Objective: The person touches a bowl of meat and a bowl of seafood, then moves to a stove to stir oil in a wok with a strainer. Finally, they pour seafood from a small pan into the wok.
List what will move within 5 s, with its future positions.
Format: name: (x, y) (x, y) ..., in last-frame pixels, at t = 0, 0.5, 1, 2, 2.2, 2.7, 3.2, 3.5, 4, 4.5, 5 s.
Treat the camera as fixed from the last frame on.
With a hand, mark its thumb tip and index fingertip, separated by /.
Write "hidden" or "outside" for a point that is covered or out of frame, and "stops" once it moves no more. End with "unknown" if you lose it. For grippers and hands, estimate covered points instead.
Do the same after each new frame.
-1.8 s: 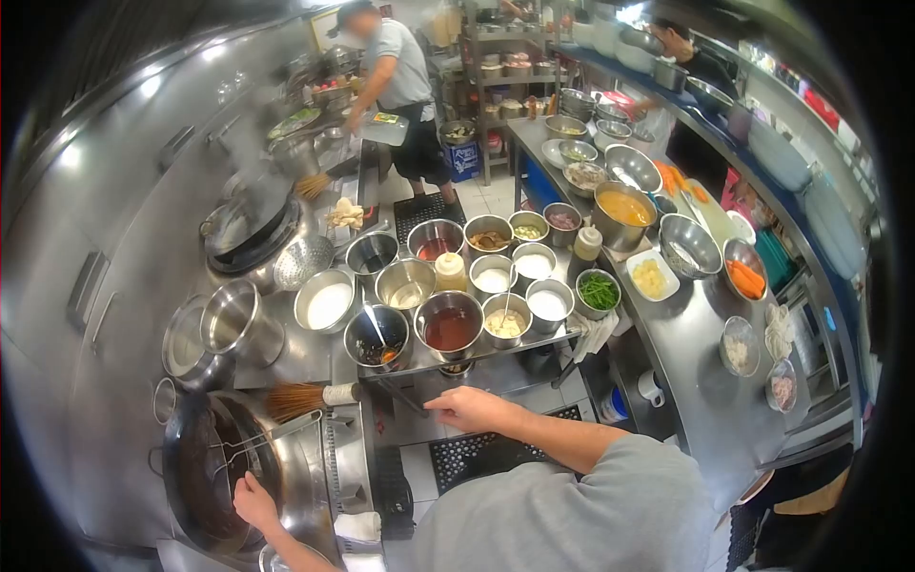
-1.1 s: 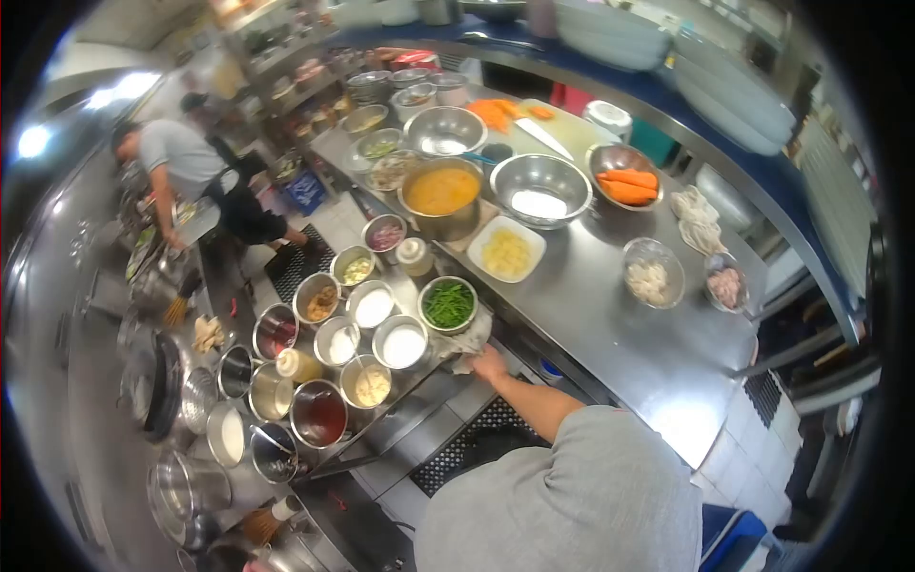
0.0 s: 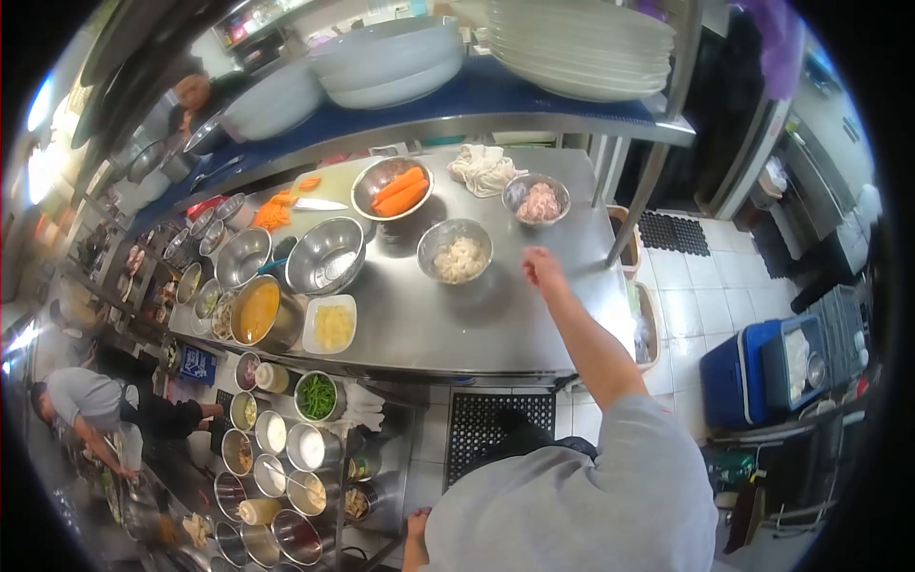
steel bowl of raw pink meat: (538, 200) (534, 196) (555, 249) (560, 277) (560, 277) (560, 277) (560, 277) (560, 277) (560, 277) hidden hidden
bowl of pale seafood: (456, 252) (456, 252) (456, 252) (453, 251) (454, 248) (461, 279) (462, 280) (462, 280) (462, 280) hidden hidden
left hand: (429, 506)/(433, 504) (451, 506)/(454, 505) (445, 492)/(448, 493) (447, 499)/(448, 504) (479, 524)/(481, 527) (487, 530)/(492, 531) (490, 534)/(491, 533) (477, 537)/(482, 538) (410, 532)/(415, 532) (416, 568)/(417, 569) outside
right hand: (523, 252)/(521, 254) (551, 211)/(545, 218) (576, 274)/(574, 279) (453, 283)/(454, 286) (457, 273)/(459, 280) (484, 303)/(488, 312) (450, 371)/(456, 374) (423, 390)/(432, 392) (417, 402)/(429, 405) (407, 433)/(416, 427) (370, 529)/(377, 532)

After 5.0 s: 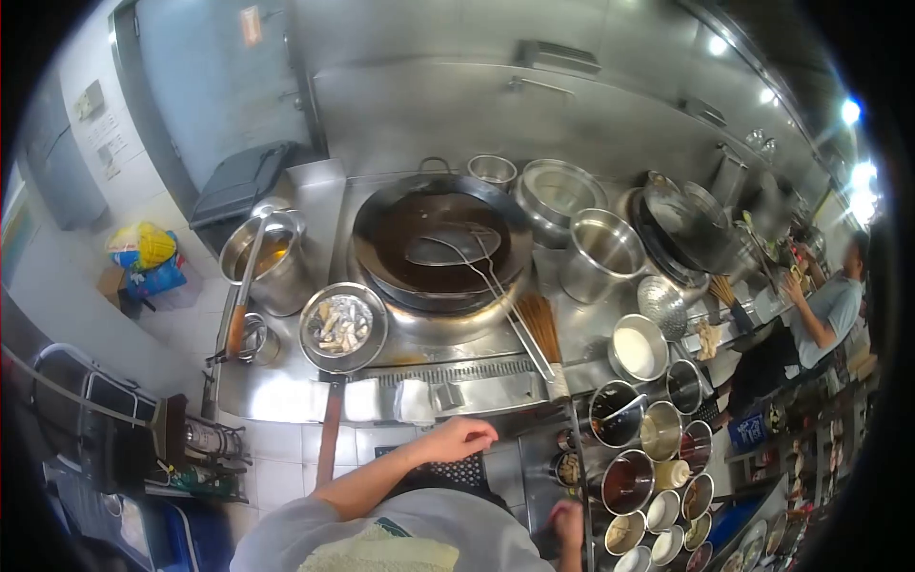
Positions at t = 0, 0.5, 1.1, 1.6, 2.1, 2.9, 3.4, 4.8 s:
wire-handled mesh strainer: (463, 253) (463, 253) (464, 230) (434, 218) (442, 259) (493, 245) (453, 213) (489, 247)
left hand: (489, 443)/(494, 439) (457, 317)/(456, 289) (460, 329)/(447, 289) (452, 337)/(445, 288) stops
right hand: (555, 518)/(547, 519) (518, 338)/(523, 300) (538, 303)/(536, 281) (511, 292)/(505, 274) (533, 334)/(528, 311) (578, 322)/(572, 296) (516, 291)/(515, 267) (579, 337)/(574, 311)

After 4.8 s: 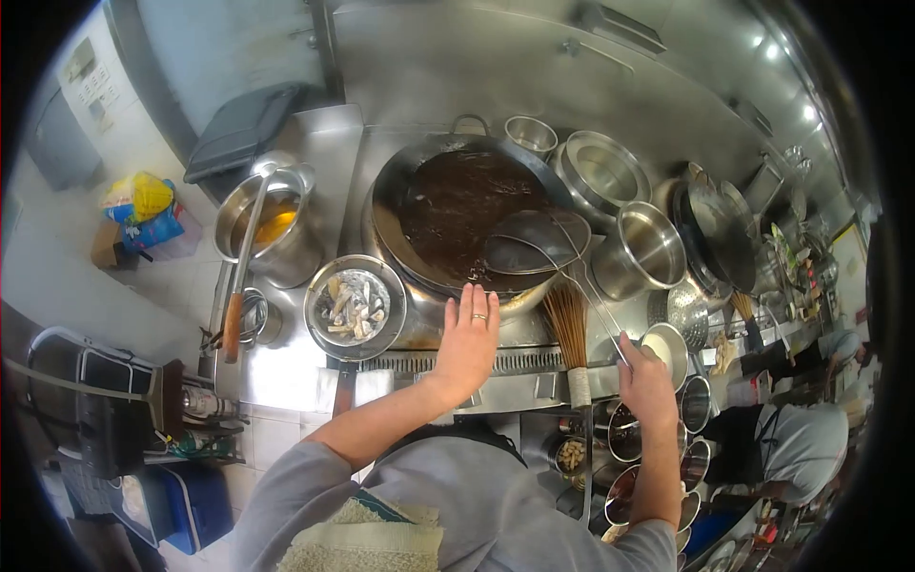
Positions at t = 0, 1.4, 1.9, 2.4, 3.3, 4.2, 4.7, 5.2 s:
wire-handled mesh strainer: (545, 249) (487, 201) (507, 228) (494, 229) stops
left hand: (487, 342)/(488, 294) (492, 318)/(486, 283) (524, 369)/(524, 332) outside (599, 548)/(612, 535) (730, 557)/(733, 549) (259, 413)/(258, 410) (499, 343)/(482, 357)
right hand: (623, 365)/(624, 335) (552, 294)/(550, 276) (543, 336)/(554, 285) (753, 498)/(780, 468) (268, 437)/(256, 416) (287, 449)/(260, 432) (705, 411)/(707, 399) (541, 255)/(531, 241)

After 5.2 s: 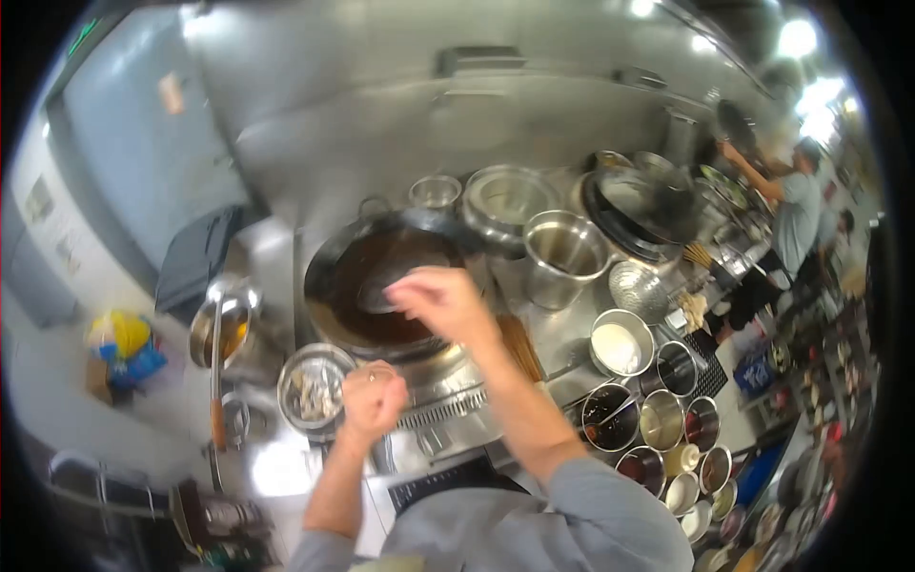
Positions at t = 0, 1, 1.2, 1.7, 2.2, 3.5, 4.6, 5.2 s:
wire-handled mesh strainer: (396, 293) (396, 293) (396, 293) (412, 296) (432, 322) (397, 278) (444, 315) (412, 273)
left hand: (393, 378)/(392, 395) (433, 357)/(432, 342) (424, 369)/(420, 344) (427, 370)/(420, 344) (428, 384)/(418, 344) (429, 395)/(418, 386) (430, 394)/(418, 385) (422, 393)/(415, 382)
right hand: (402, 299)/(394, 292) (472, 332)/(477, 305) (468, 375)/(477, 336) (476, 390)/(472, 355) (505, 408)/(506, 378) (467, 349)/(466, 327) (549, 381)/(541, 353) (482, 352)/(480, 327)

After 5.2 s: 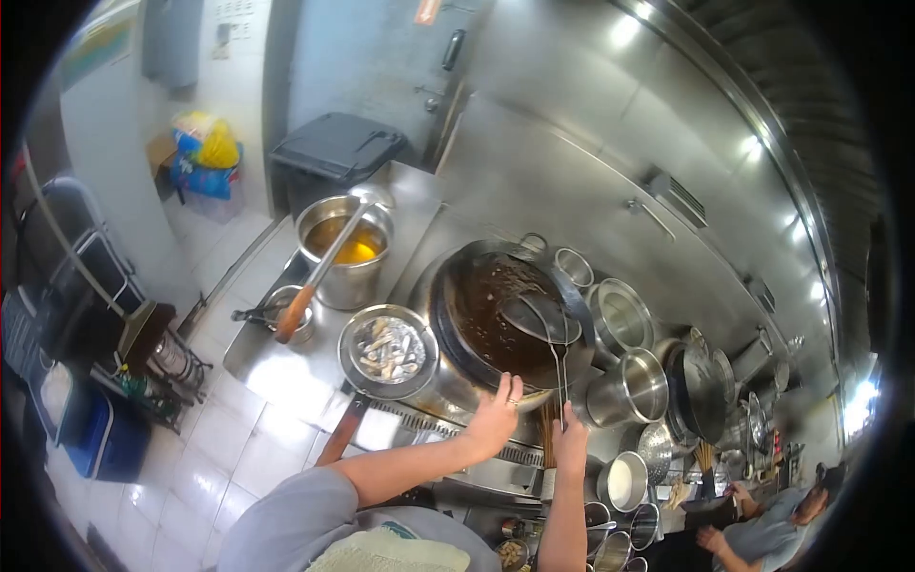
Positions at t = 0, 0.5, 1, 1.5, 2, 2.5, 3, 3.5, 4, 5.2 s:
wire-handled mesh strainer: (545, 325) (520, 306) (514, 350) (560, 374) (561, 338) (543, 309) (544, 348) (576, 374) (566, 333) (550, 361)
left hand: (502, 423)/(501, 410) (500, 426)/(498, 416) (498, 427)/(498, 417) (496, 429)/(495, 421) (500, 428)/(495, 417) (531, 467)/(514, 465) (481, 511)/(456, 532) (462, 499)/(453, 518) (447, 508)/(458, 529) (449, 449)/(461, 491)
right hand: (558, 422)/(569, 403) (544, 410)/(556, 390) (556, 455)/(568, 432) (610, 467)/(616, 453) (591, 417)/(596, 404) (571, 391)/(574, 379) (577, 435)/(581, 420) (612, 466)/(617, 448) (595, 411)/(600, 396) (582, 449)/(585, 433)

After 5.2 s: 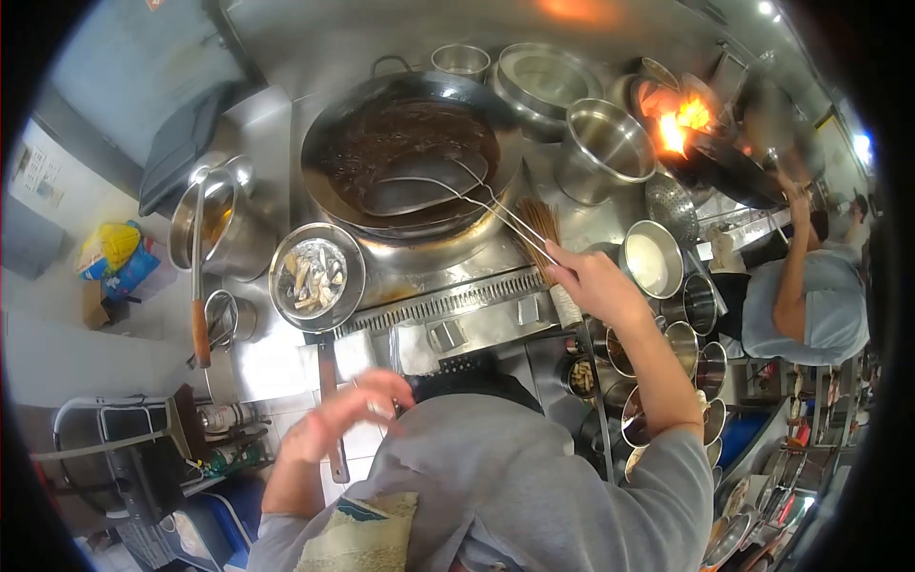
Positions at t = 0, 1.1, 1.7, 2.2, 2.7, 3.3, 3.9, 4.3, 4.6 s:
wire-handled mesh strainer: (437, 186) (423, 125) (409, 147) (456, 185) (497, 162) (415, 118) (416, 159) (446, 187) (484, 184)
left hand: (307, 412)/(397, 420) (461, 275)/(452, 232) (470, 289)/(451, 288) (465, 291)/(445, 296) (461, 289)/(448, 291) (460, 291)/(445, 297) (459, 291)/(448, 294) (458, 294)/(449, 287) (459, 284)/(454, 272)
right hand: (552, 269)/(548, 244) (513, 205)/(515, 186) (508, 216)/(507, 197) (576, 263)/(571, 239) (611, 246)/(607, 217) (507, 190)/(507, 171) (523, 236)/(520, 208) (580, 267)/(575, 235) (627, 263)/(617, 230)

